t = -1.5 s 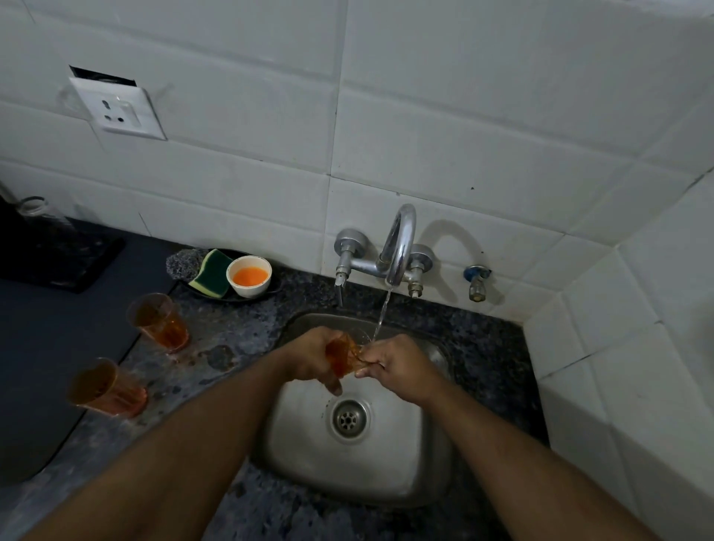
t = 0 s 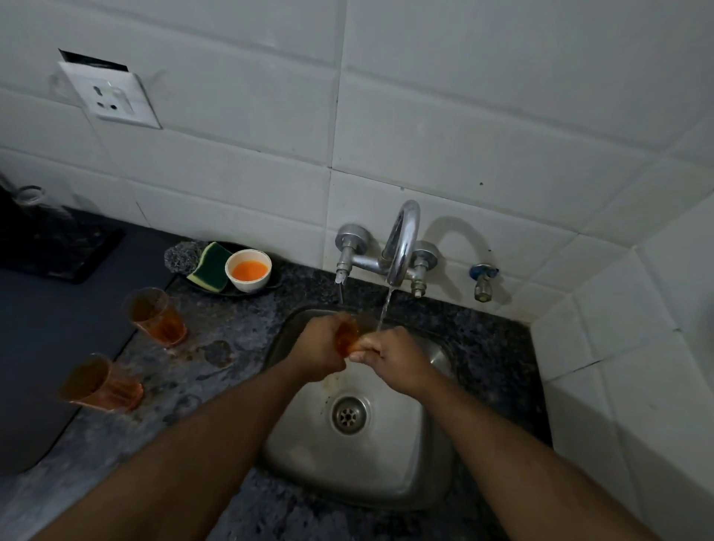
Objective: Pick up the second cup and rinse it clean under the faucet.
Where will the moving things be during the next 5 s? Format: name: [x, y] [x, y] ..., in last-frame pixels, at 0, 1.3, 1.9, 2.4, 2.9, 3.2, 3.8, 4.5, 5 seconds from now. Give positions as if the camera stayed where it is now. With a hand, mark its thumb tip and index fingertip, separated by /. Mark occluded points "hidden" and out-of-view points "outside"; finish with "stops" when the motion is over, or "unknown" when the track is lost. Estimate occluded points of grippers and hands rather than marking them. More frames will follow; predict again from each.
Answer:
clear ribbed glass cup: [350, 338] [349, 355] [357, 341] [358, 347] [357, 358] [353, 354] [351, 371] [340, 355] [353, 361]
left hand: [347, 363]/[355, 331] [334, 386]/[353, 359] [358, 353]/[362, 334] [332, 375]/[354, 357] [349, 369]/[355, 357] [339, 383]/[354, 366] [358, 390]/[367, 369] [332, 333]/[338, 352] [343, 329]/[352, 365]
right hand: [353, 356]/[353, 357] [357, 373]/[363, 377] [356, 362]/[347, 366] [370, 356]/[373, 355] [356, 359]/[347, 352] [343, 371]/[352, 382] [355, 366]/[362, 350] [339, 378]/[333, 352] [353, 371]/[366, 367]

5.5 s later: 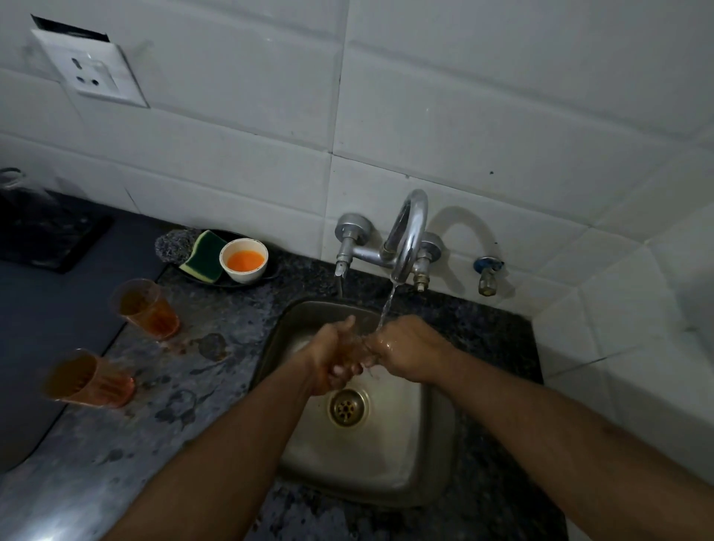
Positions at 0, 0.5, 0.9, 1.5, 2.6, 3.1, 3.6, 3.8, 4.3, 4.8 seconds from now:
clear ribbed glass cup: [357, 349] [358, 334] [358, 337] [363, 319] [362, 362] [364, 359] [359, 344] [366, 353] [363, 357] [354, 348]
left hand: [355, 320]/[370, 355] [357, 319]/[367, 338] [351, 315]/[360, 336] [350, 312]/[360, 324] [364, 350]/[369, 373] [362, 344]/[371, 369] [355, 321]/[362, 343] [368, 342]/[378, 368] [358, 347]/[367, 361] [350, 334]/[374, 353]
right hand: [370, 355]/[371, 352] [385, 343]/[382, 340] [378, 352]/[365, 361] [359, 332]/[354, 339] [388, 357]/[385, 359] [382, 362]/[383, 361] [354, 365]/[362, 357] [372, 364]/[375, 352] [362, 373]/[374, 360] [356, 362]/[376, 318]

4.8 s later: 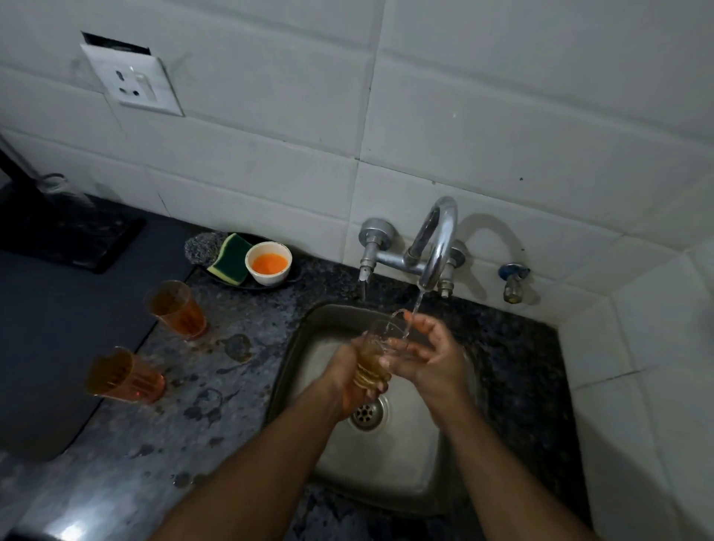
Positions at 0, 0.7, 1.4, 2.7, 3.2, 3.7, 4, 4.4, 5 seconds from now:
clear ribbed glass cup: [377, 354] [375, 358] [392, 355] [377, 327] [370, 325] [380, 344] [378, 342] [379, 346] [391, 365]
left hand: [373, 339]/[397, 359] [373, 333]/[372, 361] [384, 332]/[396, 353] [401, 324]/[396, 324] [400, 309]/[387, 314] [401, 332]/[398, 335] [399, 332]/[394, 334] [406, 340]/[398, 346] [406, 326]/[394, 342]
right hand: [380, 367]/[400, 325] [378, 336]/[360, 346] [385, 350]/[397, 334] [394, 336]/[396, 329] [388, 320]/[384, 328] [408, 333]/[398, 351] [393, 343]/[394, 353] [403, 346]/[400, 364] [409, 344]/[385, 362]

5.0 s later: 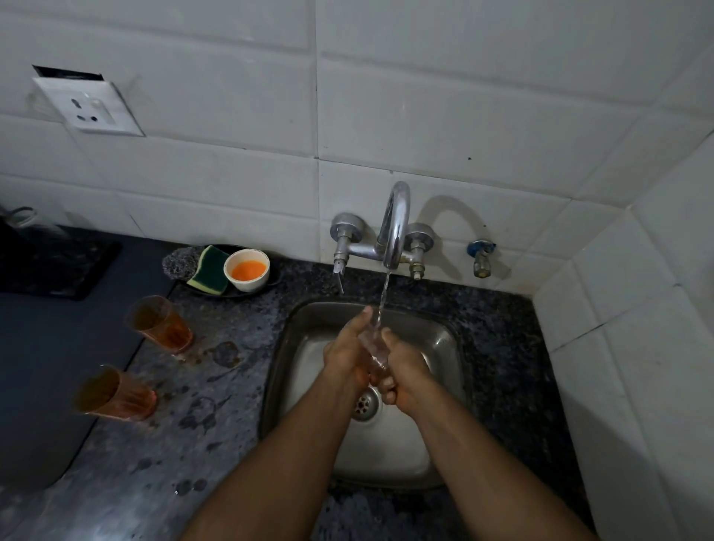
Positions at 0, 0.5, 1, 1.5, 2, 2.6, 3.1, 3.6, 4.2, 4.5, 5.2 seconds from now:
clear ribbed glass cup: [374, 349] [374, 358] [367, 346] [368, 321] [376, 341] [371, 322] [378, 319] [379, 326] [368, 350] [351, 356] [331, 364]
left hand: [381, 309]/[376, 329] [377, 312]/[372, 335] [347, 314]/[373, 332] [354, 308]/[372, 321] [355, 306]/[369, 319] [343, 283]/[328, 241] [331, 275]/[330, 232] [332, 277]/[337, 231] [306, 338]/[317, 275] [285, 362]/[290, 338] [283, 361]/[288, 342]
right hand: [387, 327]/[367, 347] [377, 331]/[362, 359] [370, 327]/[363, 359] [371, 308]/[349, 319] [363, 362]/[376, 329] [358, 347]/[376, 312] [363, 344]/[384, 312] [360, 347]/[384, 317] [365, 373]/[383, 359] [352, 375]/[365, 354] [329, 373]/[341, 341]

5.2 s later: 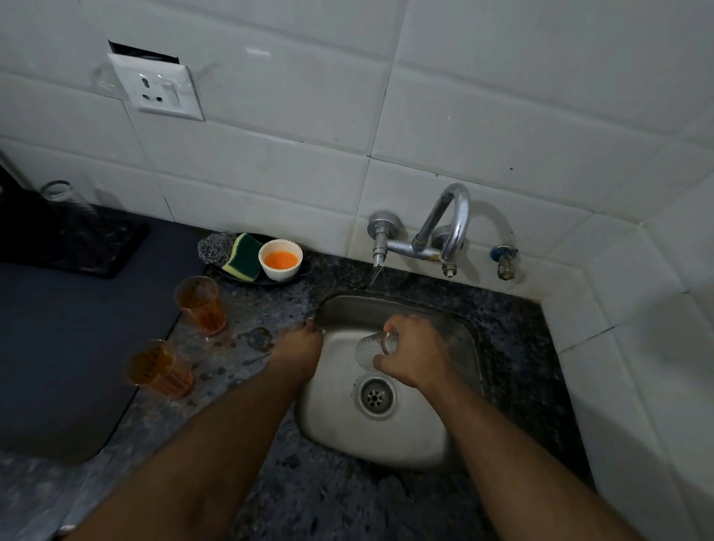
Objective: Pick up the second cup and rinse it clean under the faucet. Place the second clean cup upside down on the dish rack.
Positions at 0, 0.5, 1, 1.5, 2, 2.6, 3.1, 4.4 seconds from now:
clear ribbed glass cup: [376, 350] [373, 357] [342, 418] [157, 447] [47, 326] [51, 226] [48, 228] [48, 232]
left hand: [315, 349]/[318, 331] [314, 358]/[314, 331] [273, 454]/[270, 434] [65, 502]/[70, 483] [1, 374]/outside [34, 315]/outside [33, 316]/outside [137, 426]/[123, 382]
right hand: [375, 358]/[385, 329] [373, 368]/[384, 340] [340, 441]/[359, 430] [101, 499]/[124, 440] outside/[14, 305] [17, 241]/[25, 213] [22, 234]/[20, 199] [137, 406]/[145, 347]

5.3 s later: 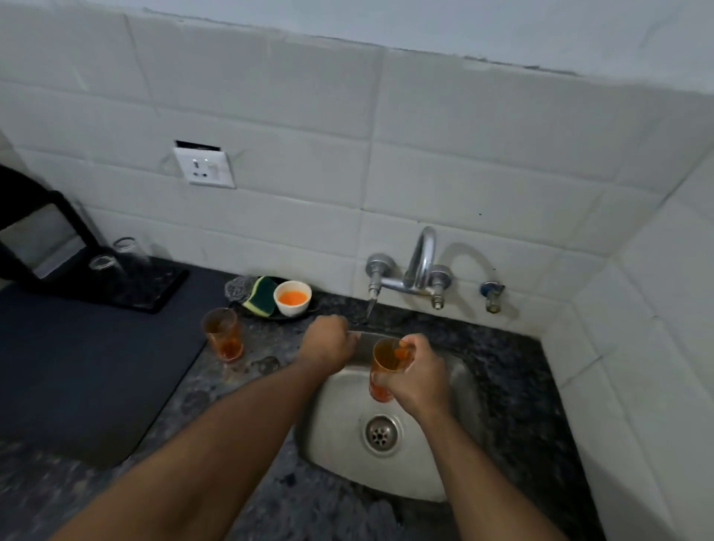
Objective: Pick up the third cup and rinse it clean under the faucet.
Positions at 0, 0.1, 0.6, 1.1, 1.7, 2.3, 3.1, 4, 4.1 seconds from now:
clear ribbed glass cup: [387, 368] [398, 359] [401, 339] [394, 336] [394, 331] [388, 329] [387, 347] [391, 332] [391, 333]
left hand: [358, 332]/[345, 342] [370, 320]/[357, 326] [380, 296]/[371, 307] [379, 294]/[373, 311] [391, 368]/[393, 333] [390, 356]/[391, 330] [385, 371]/[393, 348] [394, 358]/[391, 337] [394, 357]/[392, 336]
right hand: [372, 379]/[397, 347] [382, 371]/[408, 339] [385, 351]/[411, 323] [386, 352]/[405, 324] [383, 343]/[399, 317] [391, 350]/[387, 347] [398, 359]/[395, 360] [393, 351]/[388, 347] [392, 355]/[388, 353]

